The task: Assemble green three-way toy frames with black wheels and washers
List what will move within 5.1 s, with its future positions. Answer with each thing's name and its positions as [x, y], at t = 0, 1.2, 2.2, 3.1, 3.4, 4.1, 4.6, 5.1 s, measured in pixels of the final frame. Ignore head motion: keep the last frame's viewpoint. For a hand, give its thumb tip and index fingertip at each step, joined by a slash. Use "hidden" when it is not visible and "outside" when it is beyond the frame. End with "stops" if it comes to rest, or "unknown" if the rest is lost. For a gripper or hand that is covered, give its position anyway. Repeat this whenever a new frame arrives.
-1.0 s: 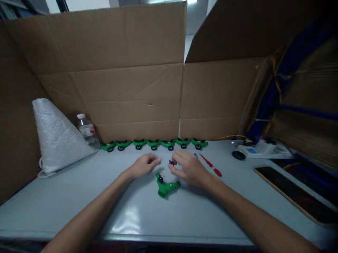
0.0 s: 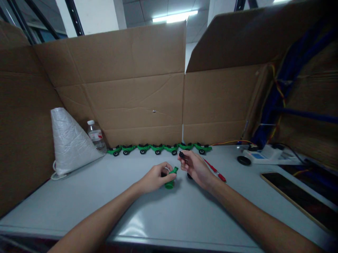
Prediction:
green three-way toy frame: [170, 179] [167, 166] [169, 166] [167, 169] [167, 168] [167, 168] [165, 172] [161, 172]
small black plastic knob: [182, 155] [174, 158] [175, 159] [172, 162] [172, 162] [171, 161] hidden hidden
left hand: [177, 177]/[174, 174] [169, 161]/[162, 160] [170, 162]/[161, 159] [170, 163]/[163, 162] [169, 161]/[162, 163] [169, 161]/[161, 163] [168, 163]/[168, 167] [167, 162]/[165, 167]
right hand: [182, 152]/[183, 158] [174, 158]/[174, 162] [175, 158]/[176, 164] [174, 162]/[177, 170] [173, 161]/[177, 169] [172, 162]/[175, 167] [173, 168]/[174, 173] [171, 169]/[172, 171]

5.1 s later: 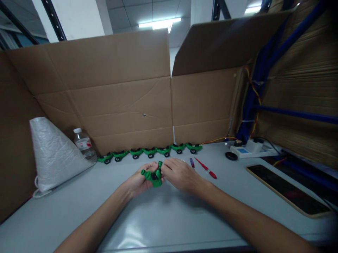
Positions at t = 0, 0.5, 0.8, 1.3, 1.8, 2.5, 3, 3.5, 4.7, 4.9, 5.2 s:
green three-way toy frame: [154, 177] [158, 172] [159, 170] [161, 169] [159, 168] [154, 163] [156, 166] [158, 168] [158, 163] stops
small black plastic knob: hidden hidden hidden hidden hidden [162, 163] [163, 164] [164, 170] hidden hidden hidden
left hand: [159, 166]/[157, 171] [159, 164]/[161, 166] [164, 176]/[167, 165] [168, 177]/[168, 163] [167, 172]/[166, 161] [162, 167]/[161, 167] [160, 165]/[160, 173] [163, 170]/[165, 179] [162, 166]/[162, 161] [161, 167]/[162, 167] [162, 169]/[162, 161]
right hand: [163, 173]/[165, 175] [166, 168]/[167, 170] [168, 165]/[169, 168] [168, 165]/[170, 167] [168, 165]/[169, 167] [169, 166]/[160, 159] [167, 168]/[162, 163] [164, 172]/[168, 172] [166, 164]/[169, 169] [167, 164]/[168, 169] [165, 166]/[168, 172]

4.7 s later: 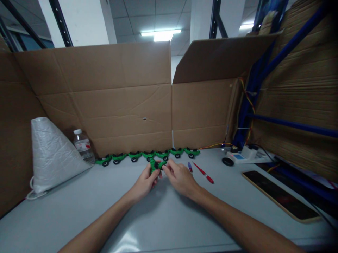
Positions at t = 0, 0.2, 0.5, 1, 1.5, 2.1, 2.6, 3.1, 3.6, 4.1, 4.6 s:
green three-way toy frame: [157, 167] [157, 167] [157, 167] [149, 164] [150, 166] [155, 171] [158, 175] [158, 179] [159, 183] stops
small black plastic knob: hidden hidden hidden hidden hidden [159, 173] [161, 176] [160, 181] [161, 184] hidden hidden
left hand: [161, 169]/[161, 164] [160, 170]/[161, 170] [161, 172]/[161, 164] [156, 163]/[155, 160] [154, 161]/[153, 163] [158, 167]/[156, 173] [159, 169]/[158, 174] [159, 173]/[157, 167] [158, 172]/[156, 168] [160, 174]/[160, 172] [166, 188]/[164, 180]
right hand: [164, 168]/[168, 172] [165, 168]/[167, 173] [164, 169]/[166, 175] [175, 160]/[173, 163] [175, 171]/[177, 171] [177, 173]/[174, 173] [176, 174]/[173, 174] [178, 172]/[175, 172] [180, 174]/[177, 173] [179, 170]/[176, 170] [183, 166]/[183, 166]

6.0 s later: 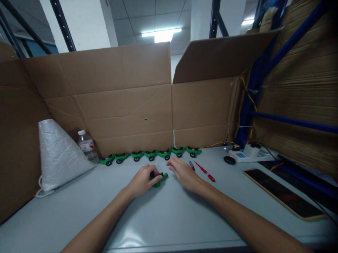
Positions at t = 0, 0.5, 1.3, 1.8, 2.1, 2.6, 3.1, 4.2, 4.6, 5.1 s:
left hand: [162, 178]/[159, 177] [163, 176]/[161, 177] [166, 179]/[161, 182] [165, 178]/[164, 180] [165, 178]/[168, 177] [165, 178]/[165, 178] stops
right hand: [171, 168]/[168, 169] [169, 177]/[167, 176] [172, 176]/[169, 180] [170, 174]/[170, 176] [169, 172]/[168, 174] [166, 175]/[165, 176] [166, 175]/[164, 175] [167, 174]/[165, 173] [165, 174]/[163, 176] [165, 176]/[165, 177]

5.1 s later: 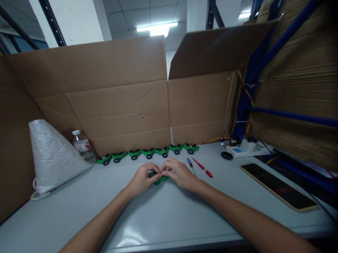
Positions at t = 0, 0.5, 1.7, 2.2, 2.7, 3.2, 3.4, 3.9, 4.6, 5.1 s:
green three-way toy frame: [160, 180] [161, 179] [164, 182] [165, 186] stops
small black plastic knob: hidden [163, 174] [166, 178] [168, 181] [168, 182] [168, 181] [168, 182] [167, 181] hidden hidden
blue-purple handled screwdriver: [191, 164] [191, 164] [170, 155] [167, 160] stops
left hand: [162, 175]/[161, 176] [161, 175]/[161, 175] [166, 178]/[165, 178] [167, 182]/[167, 181] [167, 181]/[167, 181] [167, 181]/[167, 182] [168, 182]/[167, 182] [167, 181]/[167, 181] [167, 181]/[166, 183] [167, 181]/[167, 184]
right hand: [163, 173]/[162, 174] [165, 164]/[165, 167] [171, 154]/[171, 152] [168, 161]/[167, 156] [164, 162]/[165, 158] [166, 156]/[162, 161] [163, 162]/[165, 161] [166, 157]/[163, 162] [163, 161]/[164, 160] [161, 164]/[166, 160]

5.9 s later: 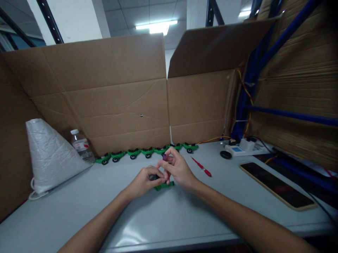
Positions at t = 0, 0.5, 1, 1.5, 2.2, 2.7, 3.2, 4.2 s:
green three-way toy frame: [163, 186] [163, 185] [162, 185] [163, 185] [162, 185] [162, 189] [161, 181] [156, 173]
blue-purple handled screwdriver: [165, 160] [163, 161] [162, 161] [160, 160] [163, 162] [163, 162] [179, 149] hidden
left hand: [166, 181]/[166, 184] [166, 181]/[165, 185] [166, 181]/[165, 186] [165, 180]/[163, 185] [166, 182]/[167, 183] [167, 182]/[159, 185] [164, 177]/[165, 176] [160, 181]/[156, 168]
right hand: [159, 162]/[165, 159] [160, 161]/[163, 160] [158, 164]/[162, 162] [158, 163]/[158, 162] [161, 162]/[159, 165] [159, 164]/[161, 164] [175, 146]/[177, 146] [177, 159]/[179, 160]

